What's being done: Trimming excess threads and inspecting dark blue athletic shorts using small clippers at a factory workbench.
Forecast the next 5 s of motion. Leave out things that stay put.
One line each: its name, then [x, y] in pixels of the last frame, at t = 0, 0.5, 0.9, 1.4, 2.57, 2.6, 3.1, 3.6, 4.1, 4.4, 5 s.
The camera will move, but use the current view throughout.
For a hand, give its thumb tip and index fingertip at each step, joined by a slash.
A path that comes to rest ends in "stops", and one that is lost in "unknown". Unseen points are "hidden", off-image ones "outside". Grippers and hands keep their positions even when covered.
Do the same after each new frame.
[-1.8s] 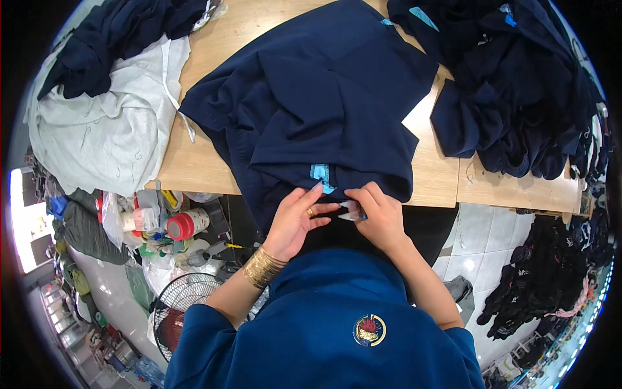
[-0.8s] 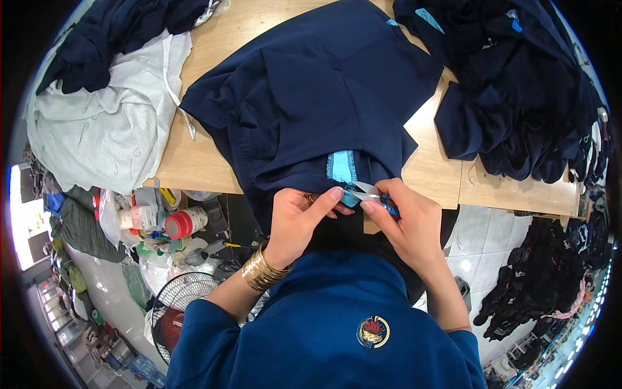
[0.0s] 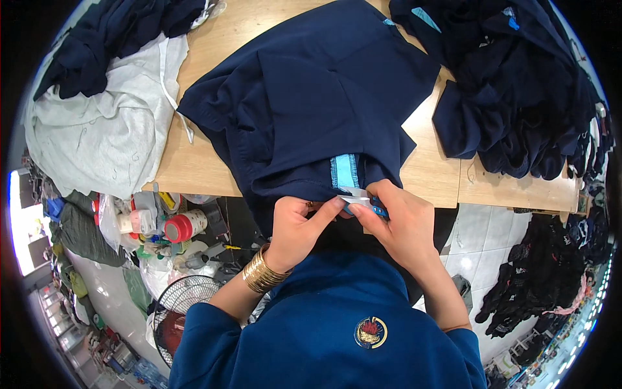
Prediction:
navy shorts with light blue stripes: [311, 107] [312, 108] [310, 101] [322, 101] [295, 141] [294, 145] [296, 142] [299, 144] stops
blue-handled thread clippers: [364, 201] [364, 203] [425, 155] [437, 60] [437, 186] [427, 190] [418, 202] [415, 203] [391, 201] stops
left hand: [338, 200]/[344, 195] [340, 202]/[346, 197] [322, 194]/[328, 185] [296, 147]/[294, 162] [226, 169]/[236, 151] [231, 175]/[241, 157] [345, 205]/[358, 198] [349, 184]/[348, 168] [354, 195]/[347, 174] [355, 193]/[350, 176] [354, 197]/[345, 175]
right hand: [351, 209]/[372, 199] [352, 209]/[373, 200] [422, 154]/[425, 155] [432, 64]/[439, 59] [420, 180]/[428, 172] [417, 185]/[422, 177] [408, 201]/[413, 189] [397, 205]/[413, 190] [381, 205]/[397, 191] [381, 203]/[395, 190] [385, 209]/[400, 196]

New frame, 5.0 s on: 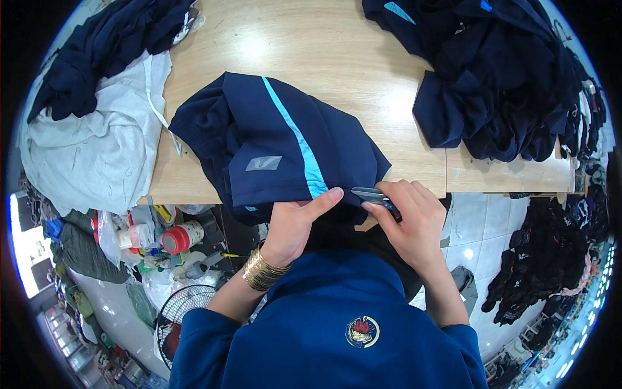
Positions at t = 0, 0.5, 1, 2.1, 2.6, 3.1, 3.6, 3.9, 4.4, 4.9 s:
navy shorts with light blue stripes: [280, 149] [280, 150] [284, 145] [296, 146] [305, 162] [296, 155] [296, 162] [300, 166] stops
blue-handled thread clippers: [375, 197] [372, 196] [405, 183] [423, 147] [429, 141] [416, 168] [407, 171] [416, 164] [405, 179] [395, 178]
left hand: [334, 194]/[326, 174] [337, 193]/[327, 170] [300, 151]/[312, 148] [375, 260]/[379, 235] [342, 155]/[356, 158] [353, 156]/[365, 161] [364, 168]/[372, 156] [366, 164]/[368, 159] [366, 153]/[366, 151] [371, 153]/[371, 153]
right hand: [367, 204]/[382, 190] [365, 203]/[381, 189] [380, 188]/[379, 171] [395, 154]/[397, 157] [401, 153]/[413, 152] [382, 162]/[391, 156] [385, 161]/[395, 154] [391, 169]/[404, 148] [391, 187]/[405, 173] [384, 185]/[404, 175]

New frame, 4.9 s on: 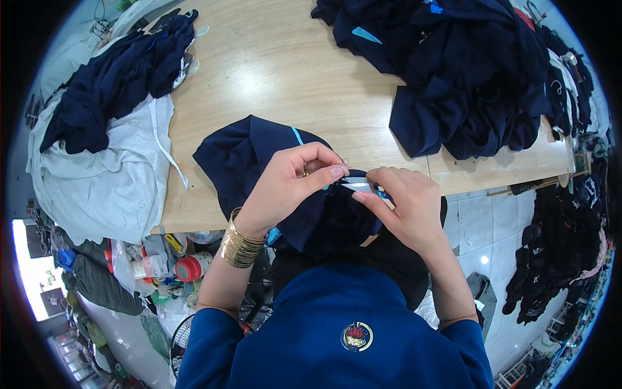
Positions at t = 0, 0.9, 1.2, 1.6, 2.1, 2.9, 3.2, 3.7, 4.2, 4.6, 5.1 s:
blue-handled thread clippers: [367, 188] [358, 177] [358, 176] [406, 158] [423, 167] [408, 202] [386, 195] [375, 194] [392, 190] [386, 197] [371, 195]
left hand: [340, 168]/[343, 169] [336, 157]/[338, 154] [338, 157]/[340, 151] [374, 251]/[373, 244] [352, 163]/[356, 171] [326, 166]/[338, 167] [335, 174]/[340, 163] unknown
right hand: [356, 194]/[376, 184] [352, 185]/[370, 176] [351, 183]/[370, 177] [389, 157]/[397, 155] [395, 166]/[397, 160] [389, 210]/[394, 195] [374, 205]/[387, 186] [364, 203]/[381, 188] [379, 193]/[387, 184] [370, 203]/[378, 181] [358, 202]/[373, 189]

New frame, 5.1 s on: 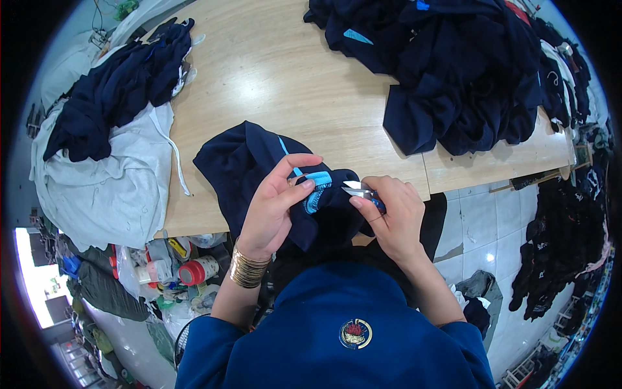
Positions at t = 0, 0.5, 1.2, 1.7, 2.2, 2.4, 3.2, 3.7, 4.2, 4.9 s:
navy shorts with light blue stripes: [282, 187] [282, 185] [277, 181] [273, 190] [291, 182] [310, 178] [324, 186] [331, 155] [361, 152] [302, 140]
blue-handled thread clippers: [363, 193] [361, 192] [371, 246] [397, 211] [434, 178] [411, 169] [479, 87] [559, 60] [520, 12] [366, 37]
left hand: [311, 181]/[318, 159] [311, 184]/[318, 160] [269, 184]/[274, 185] [282, 194]/[284, 187] [221, 189]/[215, 186] [253, 175]/[242, 167] [222, 126]/[235, 122] [127, 43]/[152, 43] [212, 103]/[266, 68] [174, 86]/[189, 49]
right hand: [350, 200]/[366, 187] [348, 197]/[362, 186] [363, 216]/[358, 203] [387, 190]/[387, 176] [422, 166]/[421, 162] [384, 166]/[382, 160] [444, 112]/[431, 87] [527, 52]/[518, 37] outside [342, 76]/[348, 58]

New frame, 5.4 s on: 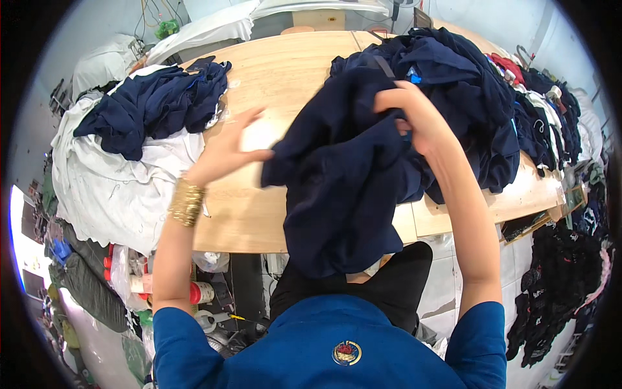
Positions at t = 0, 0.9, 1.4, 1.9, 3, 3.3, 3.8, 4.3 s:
navy shorts with light blue stripes: [345, 175] [305, 125] [331, 196] [319, 212] [331, 202] [328, 210] [349, 184] [347, 182]
blue-handled thread clippers: [394, 88] [450, 65] [386, 150] [329, 166] [339, 201] [376, 162] [432, 155] [363, 177]
left hand: [271, 152]/[266, 113] [172, 87]/[171, 58] [301, 189]/[302, 158] [296, 221]/[312, 209] [294, 198]/[282, 181] [275, 190]/[285, 183] [271, 180]/[275, 176] [329, 206]/[334, 194]
right hand: [376, 109]/[380, 110] [438, 71]/[447, 72] [377, 157]/[382, 151] [327, 183]/[316, 172] [349, 205]/[343, 191] [369, 170]/[365, 166] [421, 154]/[424, 149] [363, 177]/[366, 168]

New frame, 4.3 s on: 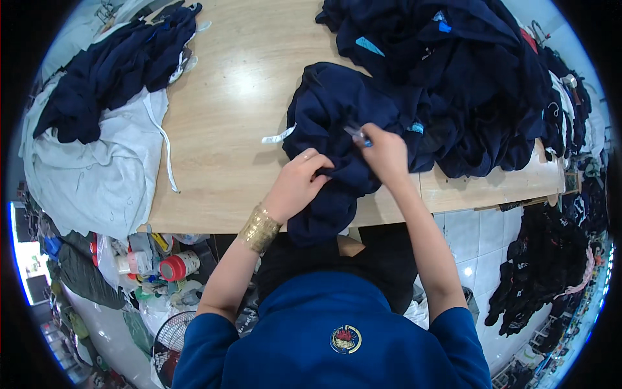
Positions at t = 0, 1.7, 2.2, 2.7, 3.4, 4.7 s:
navy shorts with light blue stripes: [340, 141] [308, 73] [246, 104] [292, 110] [308, 151] [304, 153]
blue-handled thread clippers: [361, 137] hidden [318, 171] [466, 105] [446, 195] [404, 183]
left hand: [318, 175]/[324, 160] outside unknown

